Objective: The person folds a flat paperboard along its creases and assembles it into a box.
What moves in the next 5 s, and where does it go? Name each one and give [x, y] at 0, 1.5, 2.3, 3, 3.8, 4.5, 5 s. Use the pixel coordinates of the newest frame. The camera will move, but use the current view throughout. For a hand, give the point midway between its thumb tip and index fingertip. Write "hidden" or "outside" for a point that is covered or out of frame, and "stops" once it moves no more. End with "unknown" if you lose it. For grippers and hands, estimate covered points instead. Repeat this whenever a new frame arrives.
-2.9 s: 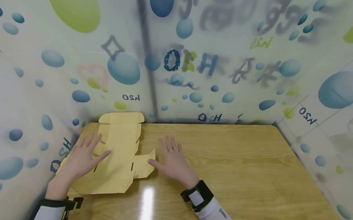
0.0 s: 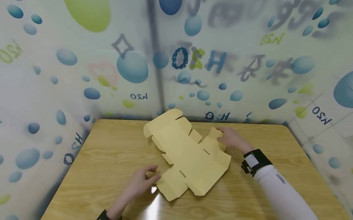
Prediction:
left hand: [163, 171] [151, 129] [148, 157] [145, 136] [152, 133] [151, 159] [150, 158]
right hand: [221, 132] [229, 161] [227, 139] [236, 137] [234, 159] [227, 138] [223, 132]

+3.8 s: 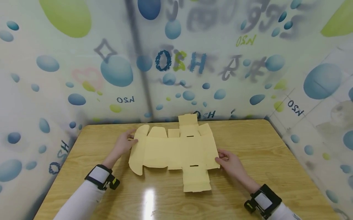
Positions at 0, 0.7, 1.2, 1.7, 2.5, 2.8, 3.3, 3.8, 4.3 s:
tan paperboard box blank: [176, 152] [179, 154] [178, 154] [178, 154] [178, 153] [177, 155] [179, 159] stops
left hand: [140, 135] [140, 160] [140, 159] [136, 131] [156, 144] [156, 151] [161, 170] [162, 170] [145, 143]
right hand: [220, 154] [214, 135] [209, 130] [216, 127] [225, 154] [223, 152] [218, 133] [217, 137] [216, 128]

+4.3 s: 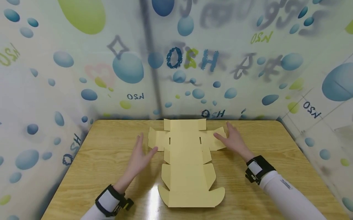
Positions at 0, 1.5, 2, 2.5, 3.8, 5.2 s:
tan paperboard box blank: [186, 159] [186, 165] [185, 165] [184, 165] stops
left hand: [154, 140] [154, 142] [155, 142] [154, 140] [173, 134] [172, 132]
right hand: [226, 128] [194, 125] [194, 127] [195, 132] stops

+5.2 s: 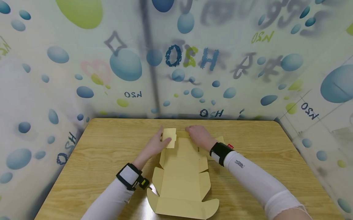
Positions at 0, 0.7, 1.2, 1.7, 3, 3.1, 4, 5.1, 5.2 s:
right hand: [194, 133] [193, 133] [193, 133] [188, 132] [220, 135] [220, 137] [216, 136] [203, 132] [203, 132]

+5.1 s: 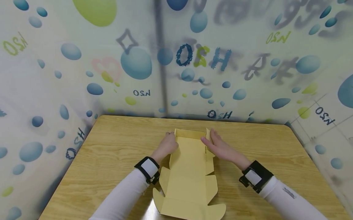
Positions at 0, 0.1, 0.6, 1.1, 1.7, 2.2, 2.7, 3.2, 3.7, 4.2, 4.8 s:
left hand: [178, 138] [178, 137] [178, 137] [178, 138] [178, 138] [178, 138] [177, 139] [176, 139] [177, 138] [183, 126] [190, 131]
right hand: [211, 133] [211, 134] [209, 133] [209, 135] [211, 144] [213, 146] [212, 145] [210, 141] [209, 135] [210, 133] [220, 173]

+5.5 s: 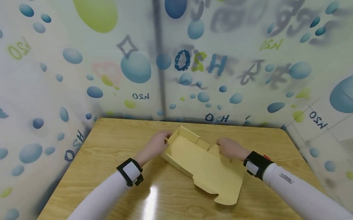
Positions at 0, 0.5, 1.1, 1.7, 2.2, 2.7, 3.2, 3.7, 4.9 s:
tan paperboard box blank: [200, 164] [199, 158] [199, 159] [199, 159] [199, 159] [201, 156] [198, 156] stops
left hand: [174, 139] [171, 146] [175, 133] [181, 128] [190, 134] [181, 140] [179, 154] [182, 146] [187, 143]
right hand: [224, 151] [216, 139] [222, 134] [237, 153] [242, 160] [242, 147] [223, 128] [223, 124] [227, 145]

